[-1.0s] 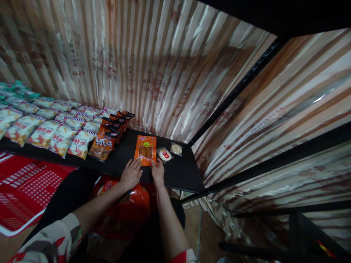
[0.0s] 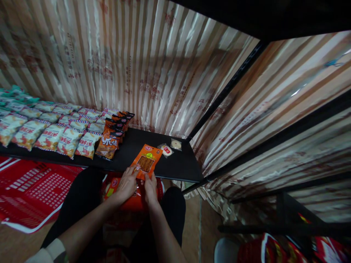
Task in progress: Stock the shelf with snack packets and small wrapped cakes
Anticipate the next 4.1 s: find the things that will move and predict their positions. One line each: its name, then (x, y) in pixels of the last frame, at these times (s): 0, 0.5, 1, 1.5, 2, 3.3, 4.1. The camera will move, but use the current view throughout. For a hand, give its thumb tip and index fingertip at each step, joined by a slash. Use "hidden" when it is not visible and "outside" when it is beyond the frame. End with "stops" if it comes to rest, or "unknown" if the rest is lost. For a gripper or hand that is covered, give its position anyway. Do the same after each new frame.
orange packet of spicy sticks: (146, 161) (146, 164) (144, 168) (141, 168) (141, 160) (140, 149) (140, 143)
left hand: (132, 179)/(140, 169) (137, 176)/(139, 171) (133, 177)/(136, 173) (130, 172)/(130, 165) (130, 164)/(131, 156) (133, 152)/(134, 148) (134, 146)/(135, 143)

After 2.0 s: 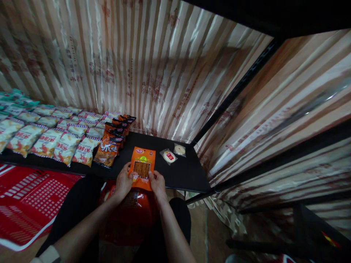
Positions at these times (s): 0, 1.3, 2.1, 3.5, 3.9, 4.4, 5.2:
orange packet of spicy sticks: (142, 168) (141, 155) (141, 148) (139, 138) stops
left hand: (130, 173)/(131, 163) (134, 159)/(135, 155) (135, 152)/(135, 148) (138, 150)/(137, 144) stops
right hand: (150, 172)/(148, 177) (149, 158)/(148, 160) (147, 152)/(147, 153) (146, 142)/(145, 142) stops

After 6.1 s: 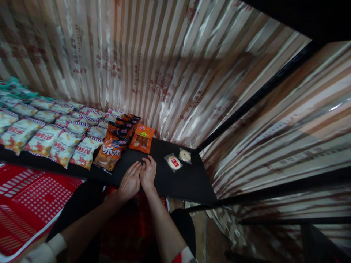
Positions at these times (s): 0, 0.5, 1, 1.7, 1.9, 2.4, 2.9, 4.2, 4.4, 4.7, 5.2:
orange packet of spicy sticks: hidden (130, 210) (130, 209) (129, 209) (129, 210) (128, 212) (127, 212) (121, 222) (124, 218) (128, 211) (133, 208)
left hand: (137, 176)/(142, 167) (133, 212)/(140, 199) (127, 225)/(131, 209) (126, 227)/(132, 213) (127, 226)/(132, 215) (123, 232)/(129, 223) (115, 240)/(120, 234) (109, 247)/(122, 230) (112, 234)/(122, 224) (114, 220)/(122, 207) (125, 202)/(126, 192)
right hand: (145, 165)/(142, 159) (140, 199)/(132, 194) (137, 207)/(139, 200) (141, 206)/(144, 196) (139, 208)/(143, 199) (134, 211)/(137, 204) (133, 212)/(134, 208) (129, 231)/(127, 217) (130, 224)/(130, 211) (135, 216)/(135, 205) (139, 213)/(138, 203)

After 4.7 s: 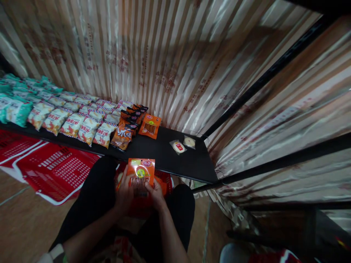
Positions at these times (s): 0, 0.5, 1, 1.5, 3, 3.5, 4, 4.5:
orange packet of spicy sticks: (140, 180) (144, 177) (145, 179) (147, 181) (144, 181) (141, 176) stops
left hand: (130, 184)/(135, 176) (137, 174)/(138, 167) (140, 173)/(140, 166) (143, 174)/(145, 170) (141, 173)/(145, 170) (144, 175)/(145, 173) unknown
right hand: (146, 183)/(145, 177) (149, 180)/(148, 175) (151, 179)/(150, 177) (154, 179)/(152, 176) (147, 177)/(145, 169) (140, 180)/(141, 169) (148, 178)/(152, 174) (149, 176)/(150, 176)

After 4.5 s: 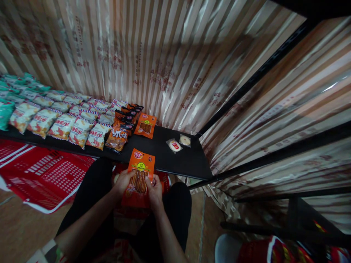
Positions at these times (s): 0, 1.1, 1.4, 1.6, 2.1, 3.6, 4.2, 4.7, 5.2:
orange packet of spicy sticks: (139, 178) (146, 156) (147, 147) (148, 143) (146, 137) (146, 129) stops
left hand: (138, 171)/(138, 171) (139, 154)/(140, 150) (140, 149)/(139, 143) (140, 146)/(139, 140) (139, 142)/(138, 134) (145, 140)/(146, 134) stops
right hand: (146, 177)/(148, 176) (154, 156)/(153, 154) (155, 148)/(154, 146) (155, 144)/(155, 142) (153, 139)/(152, 137) (153, 132)/(152, 131) stops

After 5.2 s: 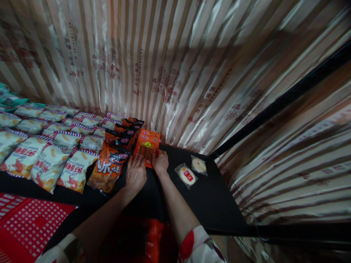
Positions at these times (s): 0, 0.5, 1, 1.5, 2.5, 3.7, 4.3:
left hand: (143, 168)/(146, 160) (143, 167)/(146, 160) (144, 170)/(147, 161) (144, 176)/(149, 166) (135, 203)/(143, 191) outside/(136, 238) outside/(134, 241)
right hand: (155, 154)/(156, 151) (154, 154)/(155, 152) (155, 156)/(157, 152) (154, 163)/(156, 158) (147, 192)/(148, 183) (140, 241)/(139, 228) (139, 239)/(141, 222)

